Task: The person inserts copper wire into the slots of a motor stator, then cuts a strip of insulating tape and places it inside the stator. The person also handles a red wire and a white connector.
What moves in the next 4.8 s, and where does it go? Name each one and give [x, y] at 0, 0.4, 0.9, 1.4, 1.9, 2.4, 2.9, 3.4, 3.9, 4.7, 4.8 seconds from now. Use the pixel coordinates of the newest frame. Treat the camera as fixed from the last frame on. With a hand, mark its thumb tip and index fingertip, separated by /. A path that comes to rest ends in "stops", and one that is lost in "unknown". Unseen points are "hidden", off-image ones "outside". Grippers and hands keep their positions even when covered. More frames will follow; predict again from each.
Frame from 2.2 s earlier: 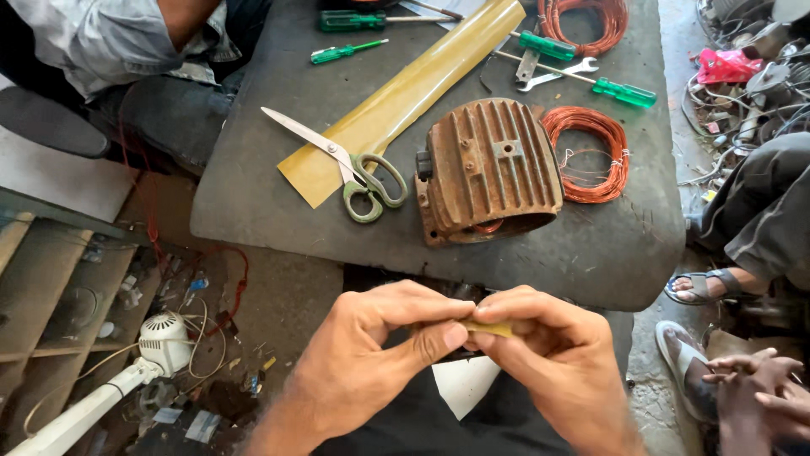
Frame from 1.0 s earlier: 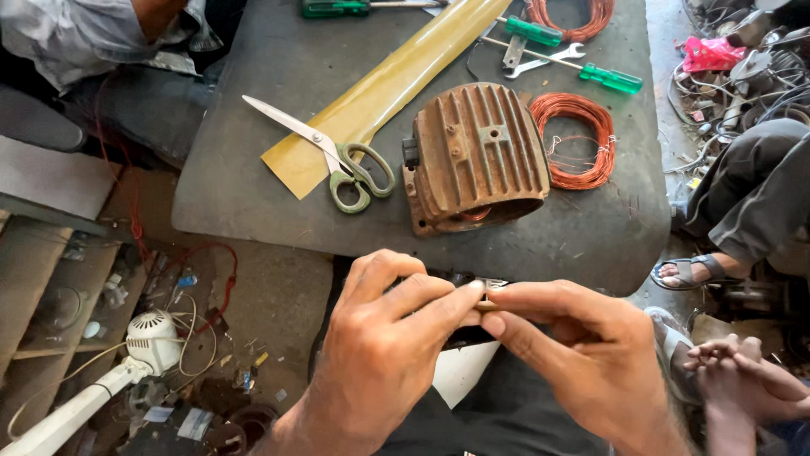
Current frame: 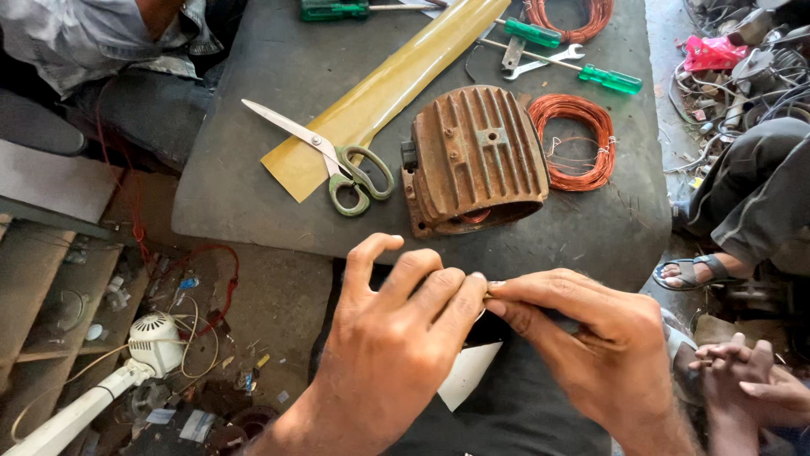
small folded yellow insulation strip: [489, 294] [487, 298] [496, 294] [495, 290] [526, 299] [509, 298] [491, 302] [509, 312] [518, 313] [525, 308] [521, 304]
left hand: [465, 312]/[470, 274] [464, 311]/[470, 272] [466, 309]/[469, 268] [472, 309]/[484, 267] [475, 315]/[498, 272] [467, 314]/[471, 283] [460, 323]/[462, 298] [515, 336]/[521, 296] [527, 331]/[529, 315] [528, 329]/[528, 312] [521, 326]/[526, 310]
right hand: [503, 312]/[501, 286] [492, 316]/[491, 284] [498, 314]/[499, 278] [509, 309]/[508, 283] [517, 309]/[516, 280] [500, 317]/[505, 282] [494, 321]/[495, 288] [530, 334]/[529, 310] [542, 338]/[527, 327] [548, 335]/[529, 325] [538, 332]/[526, 318]

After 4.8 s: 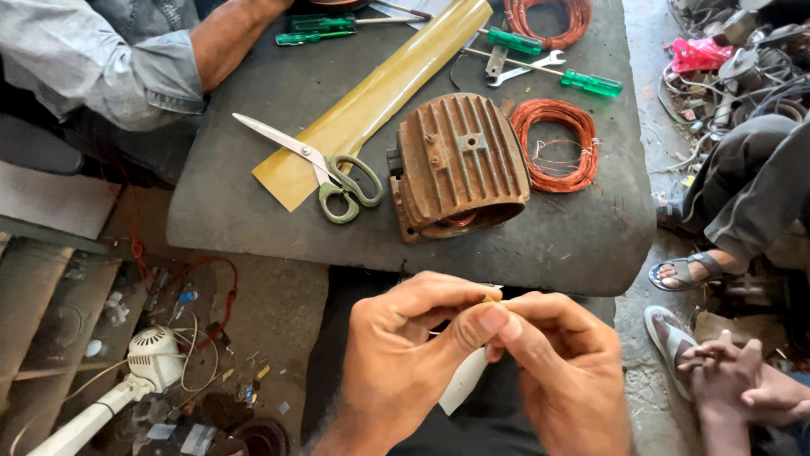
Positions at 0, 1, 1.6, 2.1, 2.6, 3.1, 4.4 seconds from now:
small folded yellow insulation strip: [494, 298] [467, 226] [456, 208] stops
left hand: [489, 318]/[495, 302] [497, 76]/[460, 112] [499, 86]/[457, 127] [495, 85]/[457, 125] [492, 87]/[441, 126] stops
right hand: [514, 326]/[503, 312] [460, 219]/[468, 216] [458, 214]/[460, 215] stops

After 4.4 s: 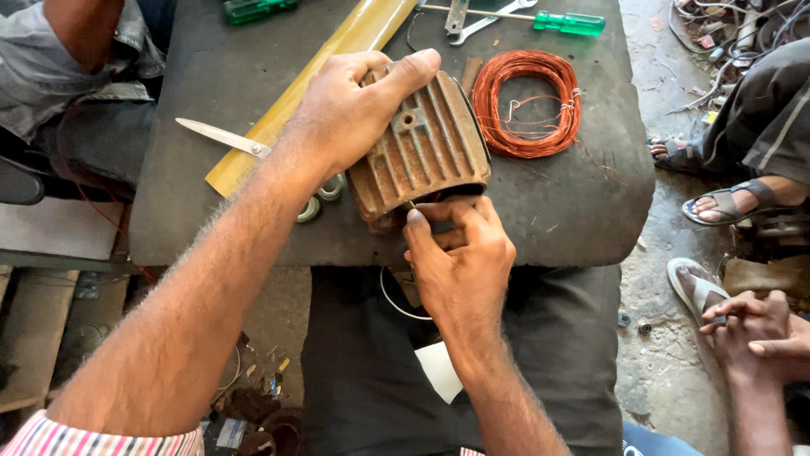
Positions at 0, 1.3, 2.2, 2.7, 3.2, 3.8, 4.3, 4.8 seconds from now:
left hand: [429, 60]/[386, 115] [429, 58]/[384, 112] [428, 65]/[412, 104] [425, 62]/[403, 107] [423, 61]/[403, 104] [427, 64]/[398, 103] [428, 59]/[401, 98] [427, 61]/[402, 94]

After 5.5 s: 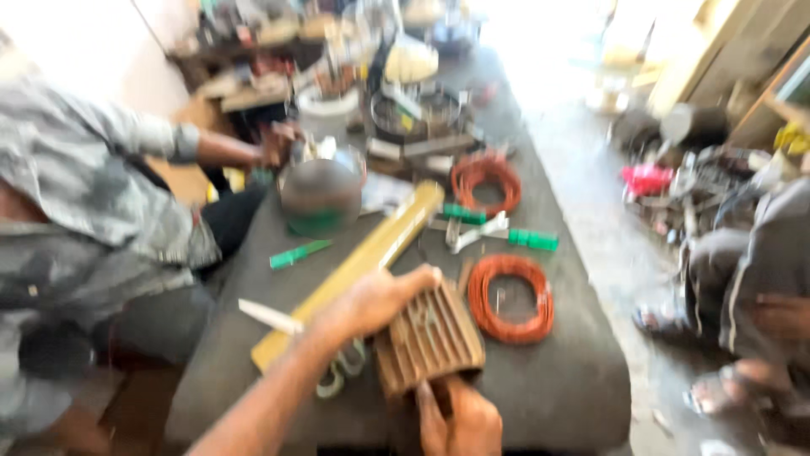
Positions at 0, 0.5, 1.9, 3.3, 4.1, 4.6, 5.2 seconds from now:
rusty finned motor stator: [428, 339] [425, 341] [417, 311] stops
left hand: [432, 278]/[396, 312] [432, 283]/[399, 312] [423, 259]/[412, 277] stops
right hand: [425, 388]/[434, 375] [418, 391]/[433, 378] [408, 366]/[422, 358] [428, 374]/[418, 357] [409, 380]/[428, 362] [412, 362]/[417, 352] [411, 364]/[419, 356]

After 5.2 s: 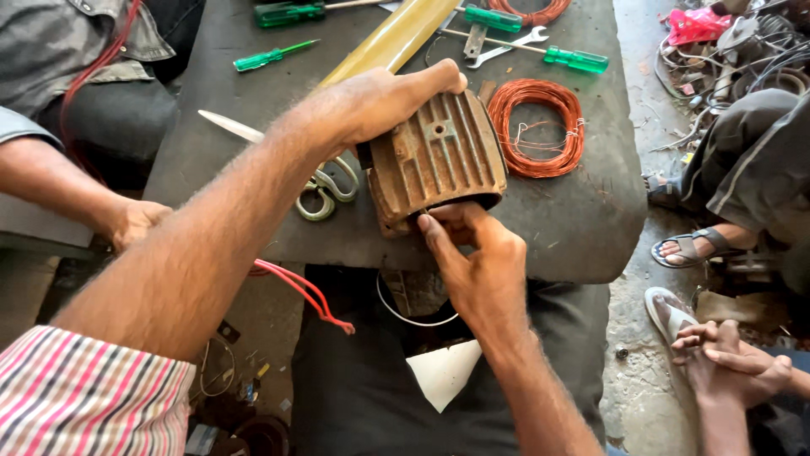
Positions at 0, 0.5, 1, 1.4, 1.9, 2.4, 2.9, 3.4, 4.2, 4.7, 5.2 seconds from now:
rusty finned motor stator: [435, 156] [434, 159] [442, 163] [447, 158] [446, 157] [427, 179] stops
red twisted wire: [294, 280] [294, 280] [294, 280] [294, 280] [294, 280] [294, 280] [344, 405] [384, 392] [384, 364] [371, 363] [358, 368]
left hand: [456, 86]/[427, 116] [456, 87]/[433, 119] [465, 87]/[446, 107] [466, 88]/[435, 111] [431, 86]/[409, 118] [380, 113]/[349, 98] [341, 429]/[316, 422] [499, 402]/[484, 399] [492, 405]/[481, 389] [497, 415]/[487, 390] [474, 413]/[461, 392]
right hand: [425, 221]/[434, 213] [425, 219]/[436, 217] [435, 225]/[445, 215] [442, 234]/[449, 207] [451, 252]/[463, 206] [483, 291]/[488, 255] [436, 455]/outside [524, 314]/[505, 314] [510, 279]/[497, 283] [489, 275]/[478, 277] [497, 270]/[483, 276]

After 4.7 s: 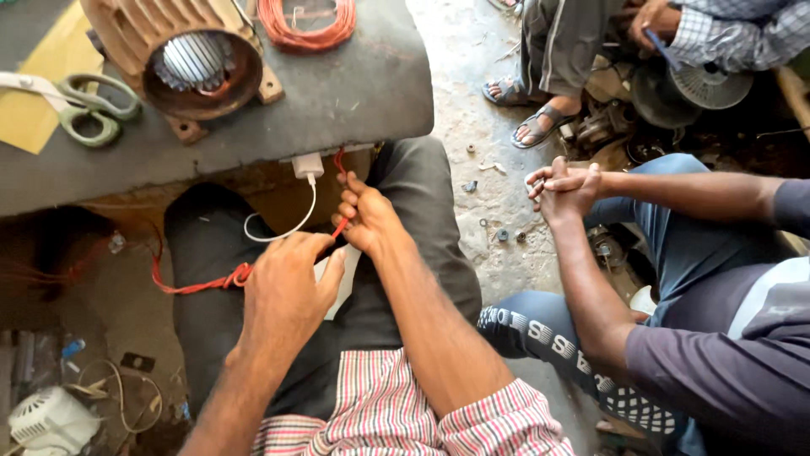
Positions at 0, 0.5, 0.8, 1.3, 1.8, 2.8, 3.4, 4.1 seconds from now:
rusty finned motor stator: [182, 53] [182, 53] [182, 53] [182, 53] [182, 53] [182, 53] [182, 53] [114, 24]
red twisted wire: [240, 275] [225, 281] [223, 276] [230, 246] [235, 248] [225, 231] [184, 216] [184, 216]
left hand: [340, 254]/[330, 238] [319, 260]/[307, 249] [309, 252]/[300, 240] [342, 222]/[328, 211] [339, 204]/[339, 193] [331, 201]/[322, 183] outside outside
right hand: [351, 172]/[340, 177] [352, 162]/[341, 172] [352, 162]/[339, 174] [373, 193]/[366, 195] [357, 177]/[356, 182] [399, 170]/[395, 168] outside [104, 136]/[155, 30]

